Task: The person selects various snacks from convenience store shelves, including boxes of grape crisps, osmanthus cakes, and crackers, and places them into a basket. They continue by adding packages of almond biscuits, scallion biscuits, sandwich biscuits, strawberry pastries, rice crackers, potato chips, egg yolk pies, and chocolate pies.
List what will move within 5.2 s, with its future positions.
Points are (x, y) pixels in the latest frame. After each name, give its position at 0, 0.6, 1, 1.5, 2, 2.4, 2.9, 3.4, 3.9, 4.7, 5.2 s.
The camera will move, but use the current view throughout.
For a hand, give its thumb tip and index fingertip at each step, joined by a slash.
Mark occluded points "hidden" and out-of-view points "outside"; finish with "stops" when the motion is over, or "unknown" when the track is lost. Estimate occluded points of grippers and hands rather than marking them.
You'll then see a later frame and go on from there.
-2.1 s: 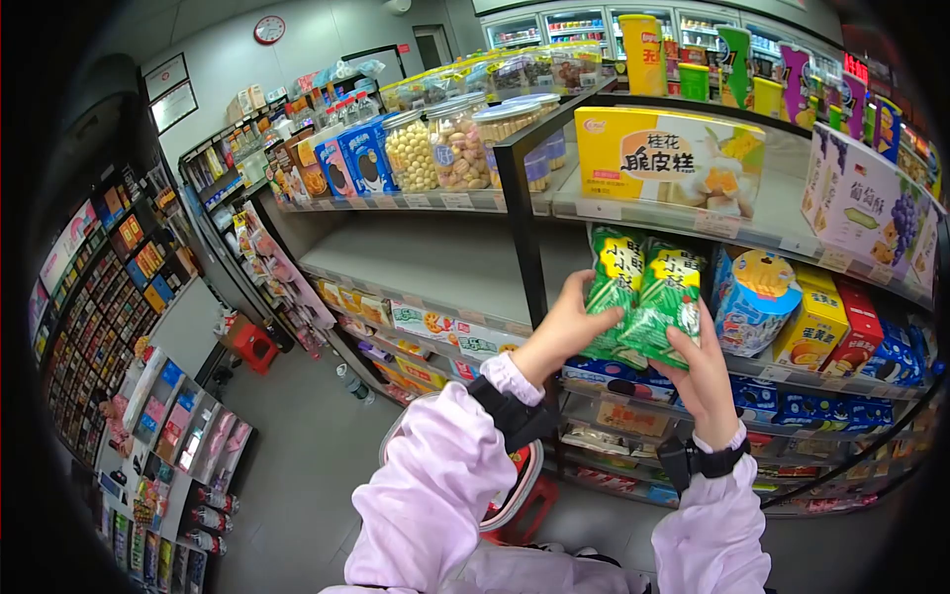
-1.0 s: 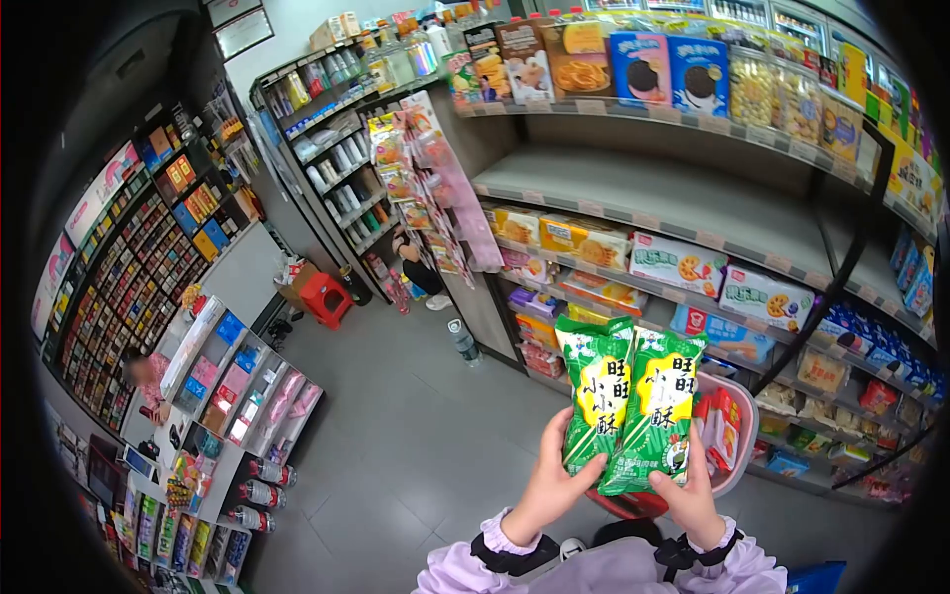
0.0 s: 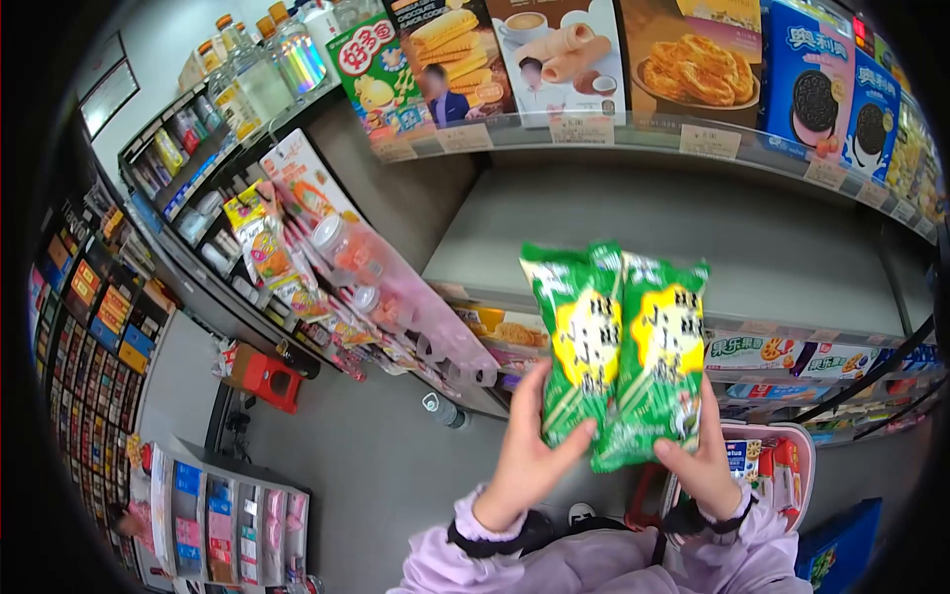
green rice cracker bag: (579, 342) (508, 221) (505, 223) (500, 206) (506, 219) (505, 227) (500, 233) stops
green rice cracker bag: (658, 361) (567, 234) (571, 233) (568, 233) (584, 243) (574, 244) (574, 236) stops
left hand: (592, 422)/(546, 359) (499, 223)/(488, 208) (502, 231)/(494, 197) (515, 236)/(516, 208) (492, 231)/(497, 198) (479, 237)/(482, 202) (539, 405)/(560, 391) (616, 519)/(630, 510) outside (878, 493)/(879, 483) unknown
right hand: (655, 445)/(686, 365) (558, 249)/(581, 210) (570, 256)/(582, 197) (569, 242)/(582, 191) (587, 243)/(600, 211) (572, 256)/(595, 222) (570, 420)/(581, 394) (642, 580)/(655, 558) unknown

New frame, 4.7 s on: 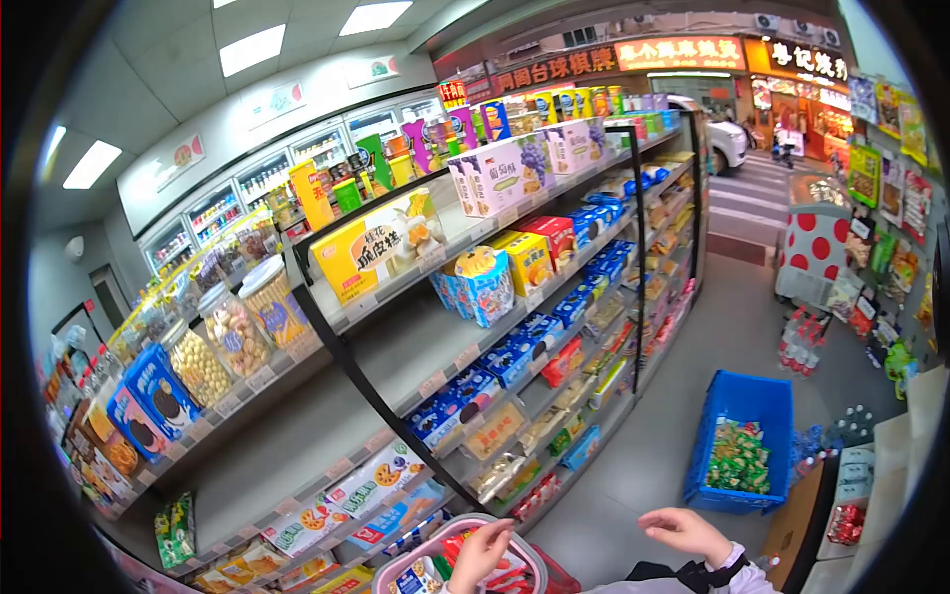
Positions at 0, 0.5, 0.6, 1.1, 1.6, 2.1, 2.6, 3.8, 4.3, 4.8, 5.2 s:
pair of blue potato stick bags: (478, 285) (478, 285) (478, 285) (480, 284) (473, 289) (474, 290) (470, 291) (528, 453) outside hidden outside
left hand: (508, 533)/(509, 521) (522, 364)/(500, 346) (509, 330)/(473, 318) (491, 294)/(446, 282) (480, 298)/(444, 281) (487, 302)/(459, 290) (470, 287)/(456, 291) (568, 469)/(500, 471) outside unknown
right hand: (650, 534)/(642, 522) (608, 365)/(594, 341) (578, 328)/(567, 297) (508, 296)/(514, 272) (493, 294)/(503, 266) (486, 291)/(479, 265) (484, 282)/(478, 264) (577, 452)/(537, 429) outside unknown

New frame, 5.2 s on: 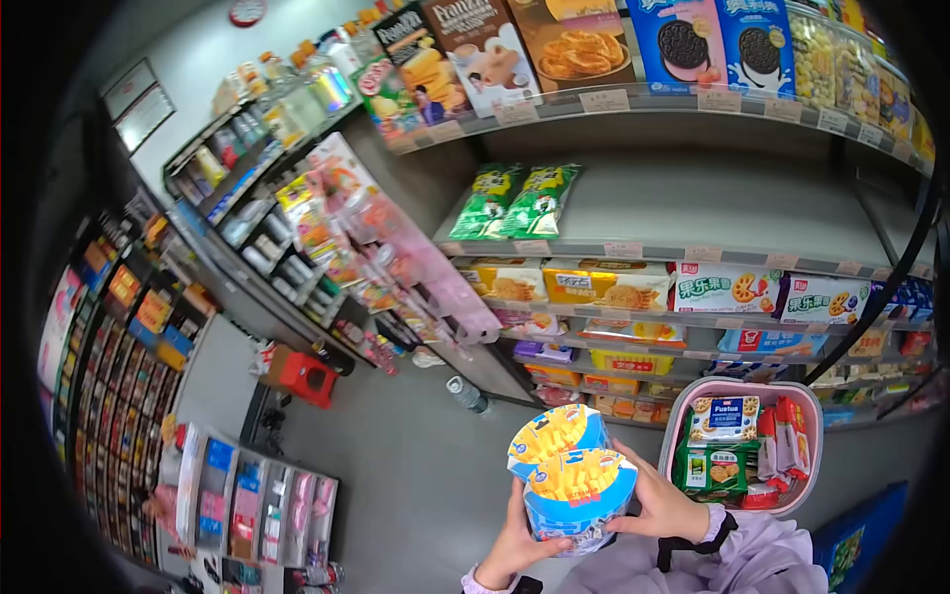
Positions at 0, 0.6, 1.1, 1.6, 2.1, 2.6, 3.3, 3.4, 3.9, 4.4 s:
pair of blue potato stick bags: (572, 478) (554, 371) (628, 293) (626, 186) (611, 176) stops
left hand: (574, 543)/(521, 471) (520, 422)/(525, 348) (575, 339)/(592, 251) (607, 186)/(610, 167) (595, 178)/(604, 159) (596, 192)/(603, 158) (595, 178)/(599, 145) (595, 176)/(600, 148) (595, 181)/(602, 156) (592, 181)/(594, 157)
right hand: (603, 534)/(610, 452) (544, 432)/(587, 358) (604, 361)/(671, 291) (634, 203)/(662, 168) (623, 192)/(650, 146) (628, 204)/(655, 141) (631, 182)/(630, 138) (628, 177)/(625, 141) (633, 184)/(632, 156) (641, 188)/(646, 150)

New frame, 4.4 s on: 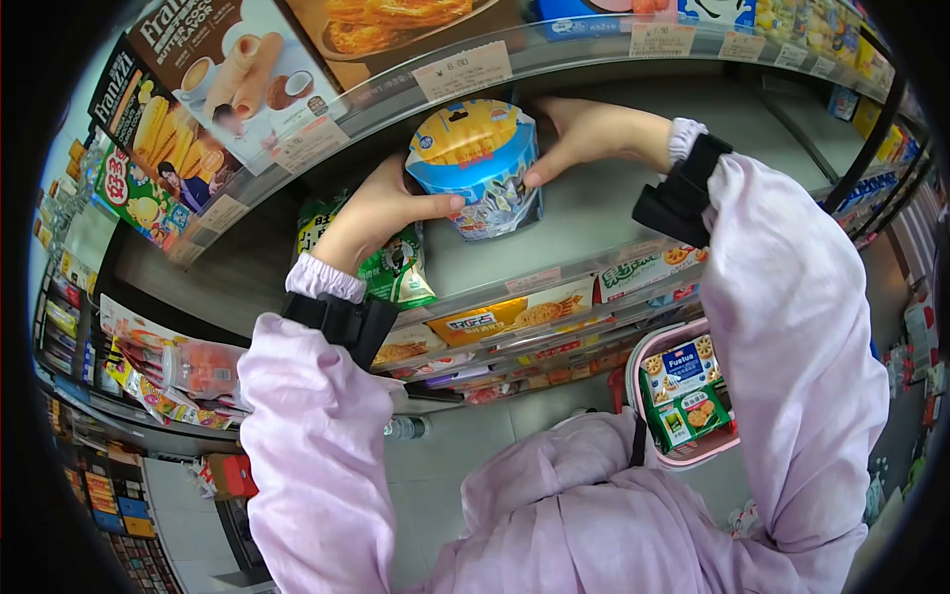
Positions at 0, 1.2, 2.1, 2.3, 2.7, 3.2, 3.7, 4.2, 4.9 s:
pair of blue potato stick bags: (477, 168) (494, 159) stops
blue potato stick bag: (843, 102) (843, 102) (843, 102) (843, 102) (843, 102) (842, 108) (887, 143) (875, 256) (529, 208)
left hand: (463, 207)/(448, 158) (682, 534)/(692, 511) (856, 360)/(854, 344) (885, 302)/(881, 283) (880, 131)/(859, 104) (850, 104)/(839, 92) (892, 144)/(872, 137) (884, 281)/(861, 256) (539, 262)/(436, 232)
right hand: (534, 185)/(519, 121) (733, 560)/(736, 534) (888, 410)/(882, 394) (902, 344)/(896, 323) (880, 146)/(874, 127) (843, 114)/(842, 95) (903, 174)/(899, 149) (891, 285)/(885, 239) (608, 250)/(609, 160)

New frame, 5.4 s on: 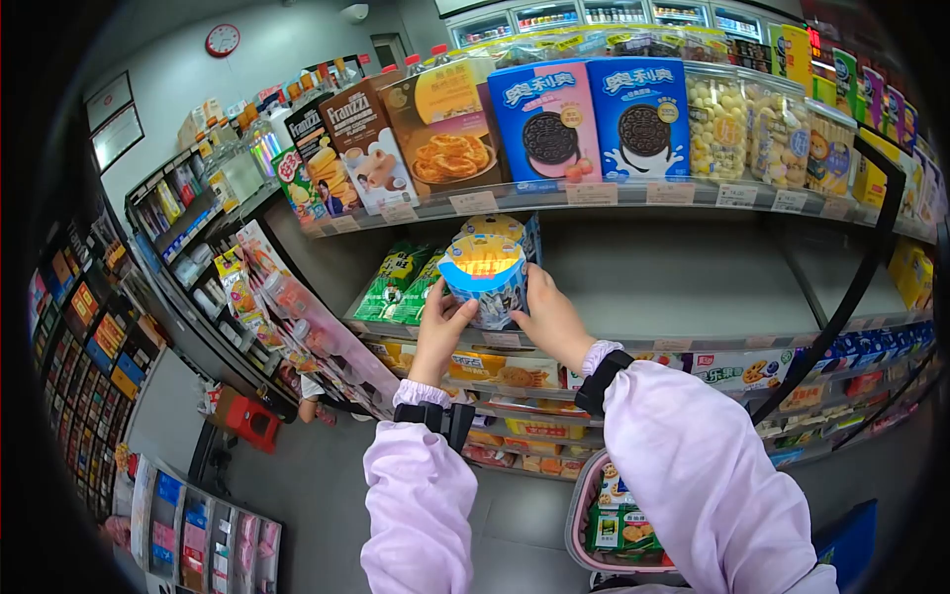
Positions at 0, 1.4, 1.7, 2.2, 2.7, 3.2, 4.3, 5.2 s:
pair of yellow egg yolk pie boxes: (913, 275) (913, 275) (913, 275) (913, 275) (914, 275) (908, 279) (886, 276) (903, 288)
left hand: (474, 302)/(445, 276) (825, 506)/(825, 493) (858, 483)/(858, 472) (901, 381)/(900, 366) (933, 295)/(914, 247) (926, 288)/(913, 249) (906, 301)/(894, 258) (928, 307)/(911, 270)
right hand: (515, 316)/(529, 269) (851, 517)/(848, 505) (874, 503)/(873, 492) (923, 393)/(924, 375) (935, 291)/(936, 249) (931, 285)/(927, 251) (909, 308)/(903, 272) (928, 313)/(920, 286)

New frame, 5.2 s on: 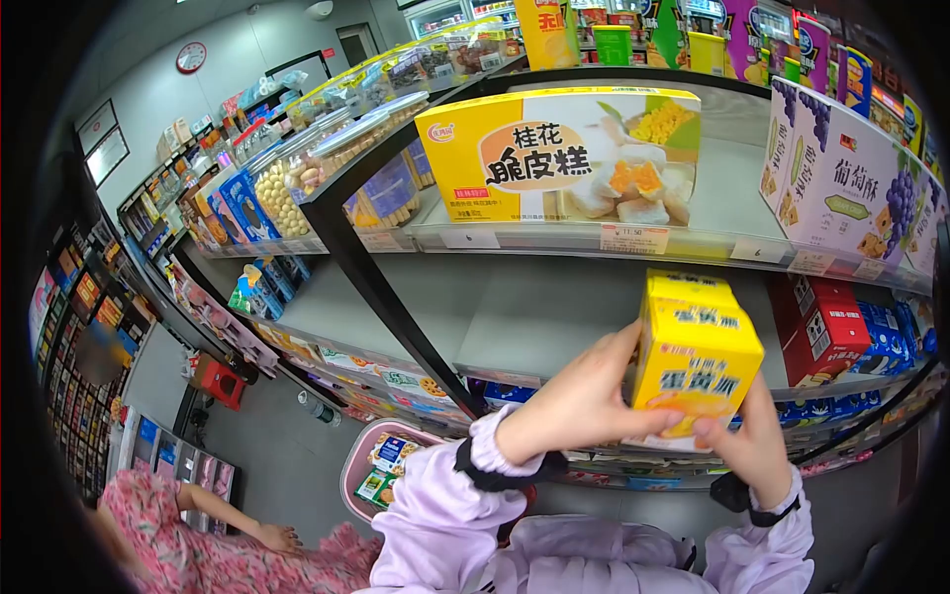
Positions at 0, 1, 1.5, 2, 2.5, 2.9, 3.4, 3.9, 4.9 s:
pair of yellow egg yolk pie boxes: (695, 349) (425, 445) (372, 456) (334, 460) (341, 488) (296, 471) (267, 446) (290, 434) (345, 286)
left hand: (669, 421)/(655, 329) (419, 514)/(403, 450) (377, 517)/(362, 471) (319, 510)/(319, 470) (325, 536)/(327, 494) (278, 515)/(281, 472) (244, 479)/(249, 438) (265, 468)/(274, 429) (304, 315)/(323, 278)
right hand: (691, 427)/(715, 361) (443, 511)/(457, 434) (390, 516)/(403, 441) (318, 522)/(347, 474) (328, 544)/(356, 503) (274, 518)/(295, 485) (240, 483)/(258, 454) (261, 468)/(284, 438) (320, 319)/(342, 284)

